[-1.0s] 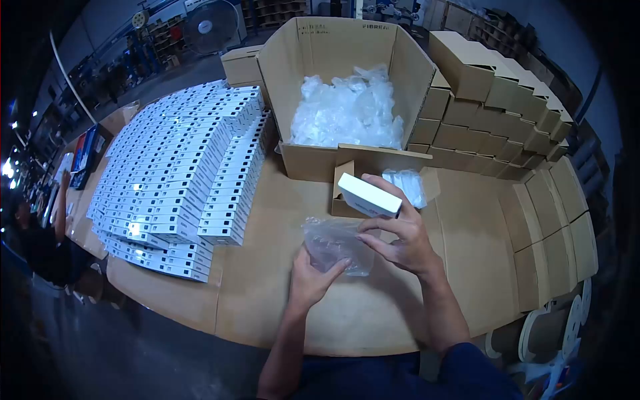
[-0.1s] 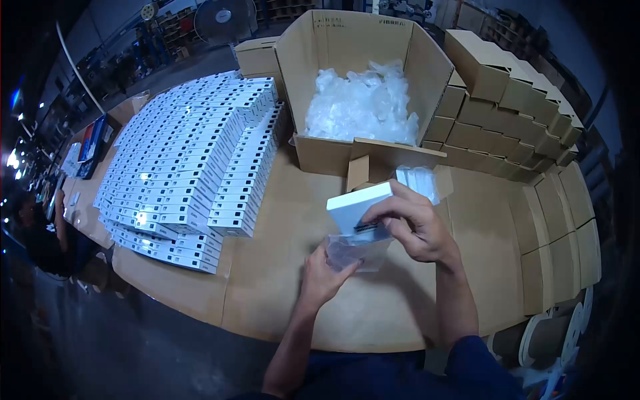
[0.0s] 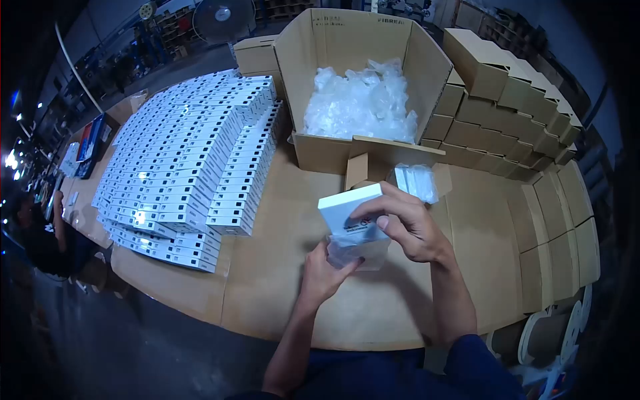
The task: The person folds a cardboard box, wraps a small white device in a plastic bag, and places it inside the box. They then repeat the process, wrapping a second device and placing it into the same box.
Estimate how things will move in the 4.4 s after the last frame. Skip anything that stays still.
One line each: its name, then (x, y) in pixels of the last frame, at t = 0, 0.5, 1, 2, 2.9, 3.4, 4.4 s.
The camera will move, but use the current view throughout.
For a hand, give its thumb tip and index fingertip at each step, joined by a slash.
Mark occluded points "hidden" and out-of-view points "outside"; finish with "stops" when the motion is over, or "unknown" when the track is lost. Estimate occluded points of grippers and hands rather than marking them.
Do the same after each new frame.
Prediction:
small white product box: (353, 215) (354, 225) (353, 229) (358, 240) (364, 241) (367, 241) (415, 190)
clear plastic bag: (358, 252) (355, 253) (348, 246) (355, 237) (363, 238) (362, 238) (414, 189)
left hand: (358, 260)/(344, 240) (334, 244)/(341, 232) (323, 237)/(337, 230) (325, 226)/(322, 220) (339, 225)/(341, 238) (343, 230)/(333, 209) (374, 231)/(379, 204)
right hand: (379, 225)/(360, 217) (378, 220)/(356, 212) (382, 229)/(380, 226) (366, 241)/(371, 217) (386, 225)/(384, 217) (375, 250)/(374, 232) (431, 208)/(435, 200)

